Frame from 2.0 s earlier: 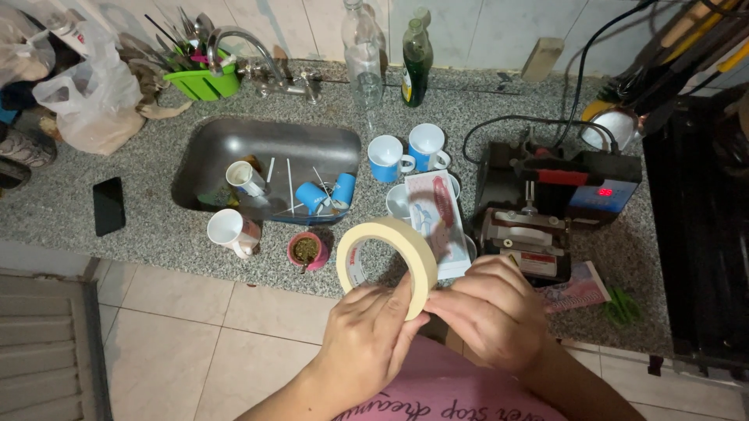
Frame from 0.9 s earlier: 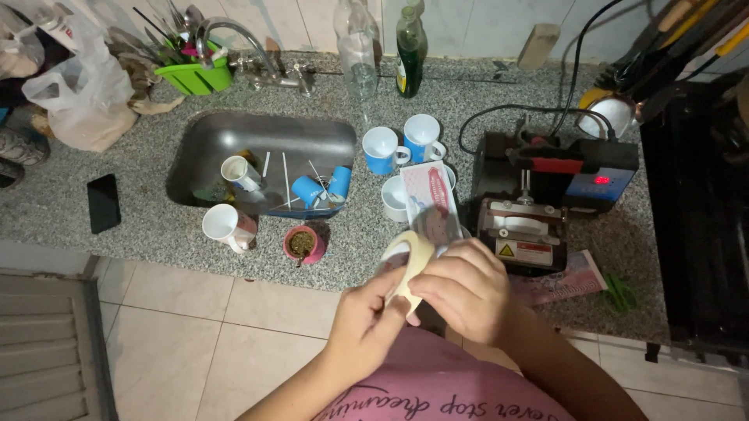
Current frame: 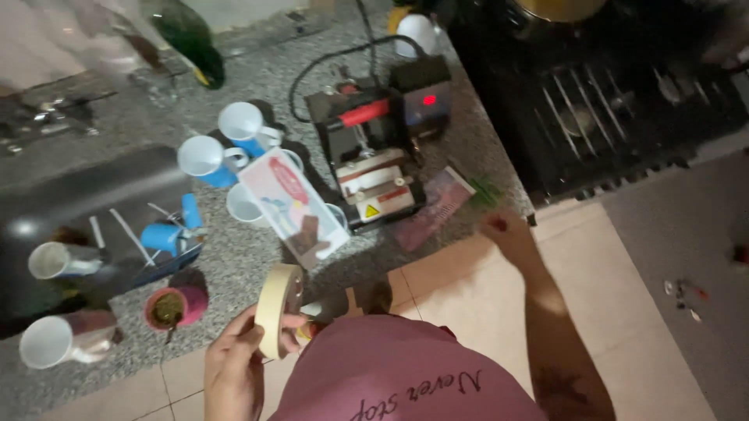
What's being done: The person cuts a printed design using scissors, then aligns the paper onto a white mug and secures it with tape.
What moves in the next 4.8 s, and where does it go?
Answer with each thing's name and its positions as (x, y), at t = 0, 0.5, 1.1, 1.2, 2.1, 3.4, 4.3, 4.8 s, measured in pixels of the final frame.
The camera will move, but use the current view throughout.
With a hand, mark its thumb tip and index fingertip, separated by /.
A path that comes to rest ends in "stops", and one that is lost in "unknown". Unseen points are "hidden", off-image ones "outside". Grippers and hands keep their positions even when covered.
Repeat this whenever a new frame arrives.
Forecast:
roll of masking tape: (280, 309) (325, 291) (266, 320) (245, 337) (214, 353) (274, 305) (350, 289) (320, 285)
small piece of masking tape: (482, 228) (474, 239) (468, 241) stops
small piece of masking tape: hidden hidden hidden hidden hidden (410, 197) (482, 234) (482, 234)
left hand: (263, 318)/(288, 306) (326, 329)/(327, 289) (339, 343)/(299, 293) (335, 340)/(297, 292) (333, 337)/(287, 290) (275, 310)/(288, 272) (359, 332)/(368, 297) (373, 318)/(372, 282)
right hand: (480, 226)/(483, 226) (466, 237)/(487, 224) (341, 332)/(342, 317) (322, 339)/(318, 326) (321, 334)/(315, 326) (422, 221)/(425, 240) (487, 224)/(515, 208) (374, 295)/(377, 266)

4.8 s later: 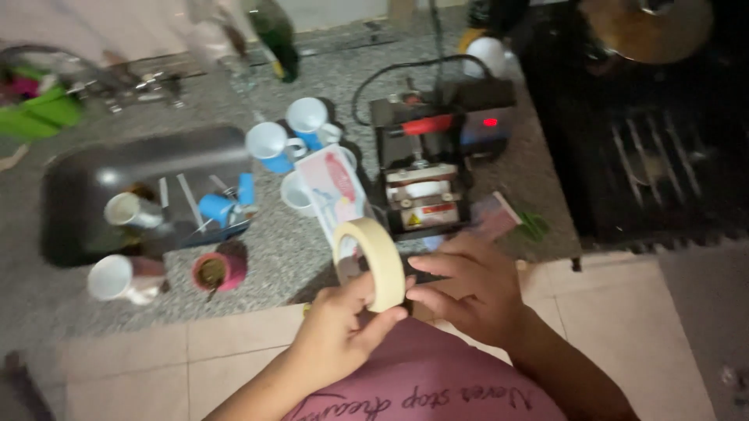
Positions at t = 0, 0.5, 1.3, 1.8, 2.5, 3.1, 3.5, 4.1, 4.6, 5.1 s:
roll of masking tape: (369, 263) (296, 286) (289, 288) stops
white mug: (297, 193) (297, 193) (295, 192) (290, 226) (341, 284) (357, 301) (358, 298) (368, 333) (348, 315) (351, 313)
cut printed design with blue backing: (489, 220) (489, 220) (489, 220) (489, 220) (469, 231) (464, 230) (483, 228) (369, 265) (347, 262) (353, 260)
left hand: (404, 312)/(409, 278) (313, 306)/(316, 303) (301, 216)/(304, 213) (274, 260)/(277, 257) (315, 296)/(319, 271) (331, 306)/(337, 285) (343, 312)/(347, 280) (340, 304)/(364, 288) (329, 312)/(350, 287) (334, 310)/(349, 311)
right hand: (411, 289)/(419, 262) (381, 273)/(381, 265) (355, 244)/(346, 227) (341, 248)/(339, 207) (491, 224)/(502, 217) (485, 224)/(507, 220) (507, 215)/(528, 211) (405, 316)/(383, 312) (370, 298)/(367, 240) (374, 298)/(372, 240)

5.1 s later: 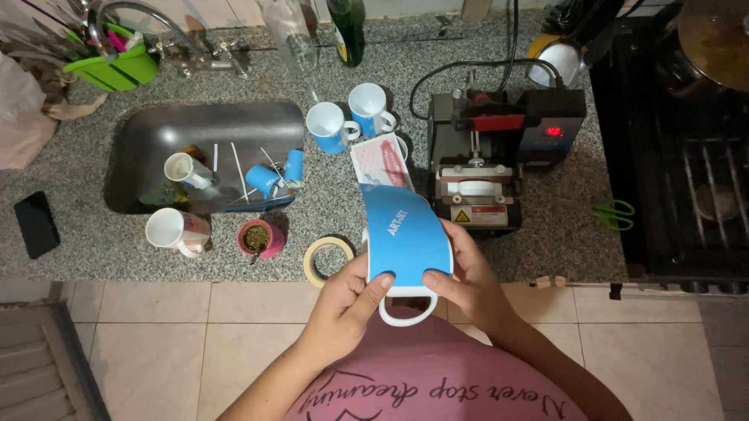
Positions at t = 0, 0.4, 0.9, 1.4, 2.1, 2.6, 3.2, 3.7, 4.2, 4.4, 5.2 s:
white mug: (408, 281) (410, 279) (409, 280) (406, 282) (383, 283) (403, 275) (398, 281) (415, 280) (398, 283) (393, 281) (388, 261)
cut printed design with blue backing: (406, 236) (408, 235) (408, 235) (405, 237) (382, 240) (405, 233) (399, 236) (414, 238) (397, 237) (389, 238) (383, 234)
small piece of masking tape: (559, 281) (559, 281) (559, 281) (559, 281) (559, 281) (557, 282) (552, 287) (509, 282) (405, 285) (404, 283) (396, 273)
left hand: (391, 276)/(402, 282) (391, 276)/(408, 272) (387, 274)/(407, 271) (384, 276)/(398, 279) (358, 279)/(363, 268) (379, 270)/(391, 257) (372, 275)/(386, 268) (395, 271)/(409, 255) (390, 277)/(404, 280) (384, 276)/(385, 292) (364, 271)/(388, 260)
right hand: (426, 273)/(426, 220) (428, 275)/(429, 221) (426, 276)/(428, 221) (423, 277)/(424, 224) (617, 252)/(610, 257) (559, 281)/(558, 288) (556, 278)/(552, 287) (514, 276)/(508, 284) (409, 293)/(432, 284) (396, 303)/(433, 254) (417, 239)/(424, 208)

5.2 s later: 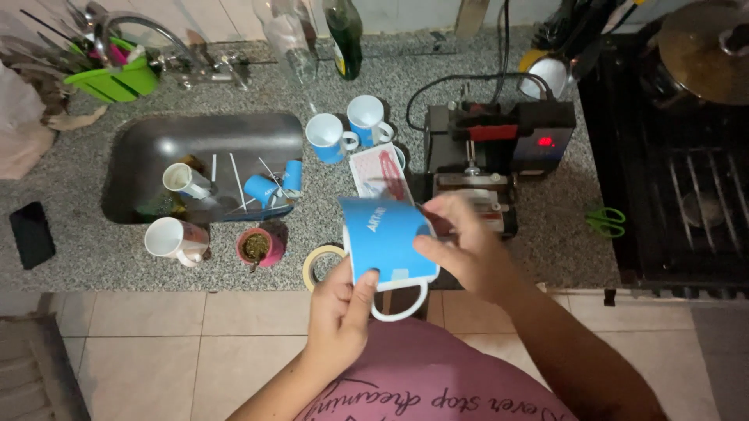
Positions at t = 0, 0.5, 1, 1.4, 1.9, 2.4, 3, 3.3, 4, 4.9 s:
white mug: (392, 263) (410, 262) (412, 268) (407, 271) (414, 252) (413, 254) (411, 259) (409, 262) (415, 278) (357, 266)
cut printed design with blue backing: (387, 237) (412, 238) (432, 261) (429, 265) (409, 282) (409, 284) (413, 285) (405, 291) (413, 253) (361, 290)
small piece of masking tape: (400, 276) hidden hidden hidden hidden hidden hidden hidden (422, 262) (361, 236)
left hand: (371, 273)/(392, 262) (383, 287)/(388, 299) (400, 302)/(399, 305) (401, 309)/(396, 311) (401, 291)/(403, 289) (399, 293)/(387, 309) (394, 302)/(383, 314) (390, 290)/(402, 266) (399, 319)/(404, 302) (342, 281)/(337, 267)
right hand: (420, 243)/(426, 213) (421, 304)/(430, 222) (440, 255)/(439, 239) (434, 251)/(416, 211) (424, 286)/(452, 283) (426, 284)/(445, 288) (417, 297)/(430, 222) (415, 295)/(430, 240) (410, 325)/(432, 249) (581, 253)/(574, 273)

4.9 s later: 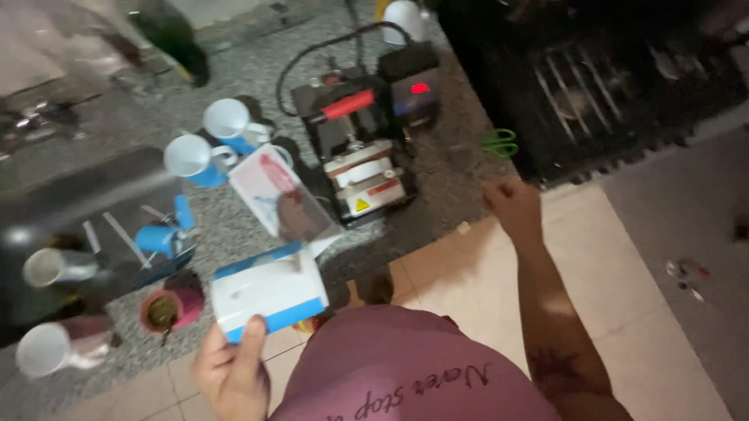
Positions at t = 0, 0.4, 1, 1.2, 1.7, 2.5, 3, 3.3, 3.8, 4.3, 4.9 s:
white mug: (267, 295) (280, 285) (295, 262) (288, 263) (285, 270) (258, 277) (224, 93) (229, 97) (224, 100) stops
cut printed design with blue backing: (281, 318) (295, 311) (318, 286) (273, 238) (268, 252) (299, 290) (220, 114) (223, 116) (215, 120) stops
small piece of masking tape: (463, 227) (469, 234) (357, 289) (309, 299) (301, 303) hidden hidden hidden hidden hidden hidden
small piece of masking tape: (264, 258) (277, 250) (283, 235) (273, 242) (273, 251) hidden hidden hidden hidden hidden hidden
left hand: (254, 320)/(246, 305) (270, 311)/(261, 293) (288, 303)/(291, 277) (281, 309)/(295, 311) (277, 323)/(293, 327) (279, 297)/(278, 310) (166, 384)/(174, 366) (198, 392)/(206, 373) (255, 360)/(258, 350) (252, 330)/(241, 321) (194, 304)/(151, 302)
right hand: (485, 185)/(485, 206) (464, 225)/(469, 239) (367, 281)/(372, 296) (323, 296)/(335, 302) (302, 288)/(347, 263) (290, 279)/(302, 275) (229, 105)/(251, 120) (234, 110)/(251, 123) (236, 129)/(250, 120) (281, 280)/(287, 285) (360, 292)/(363, 292)

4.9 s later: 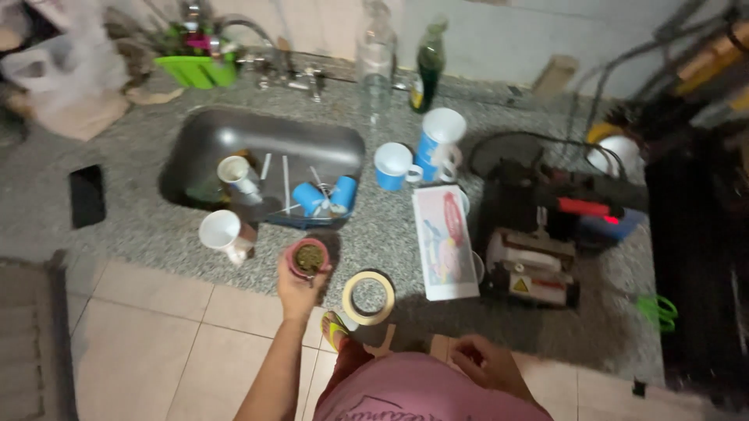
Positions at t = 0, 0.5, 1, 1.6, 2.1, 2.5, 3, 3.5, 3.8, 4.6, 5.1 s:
pink mate cup with metal straw: (309, 258) outside outside outside outside outside outside outside outside outside outside
patterned canister with black lid: outside outside outside outside outside outside (7, 125) (33, 124) (51, 136) (26, 163) (23, 163)
left hand: (329, 269)/(302, 247) outside/(235, 383) outside outside outside outside outside outside outside outside outside

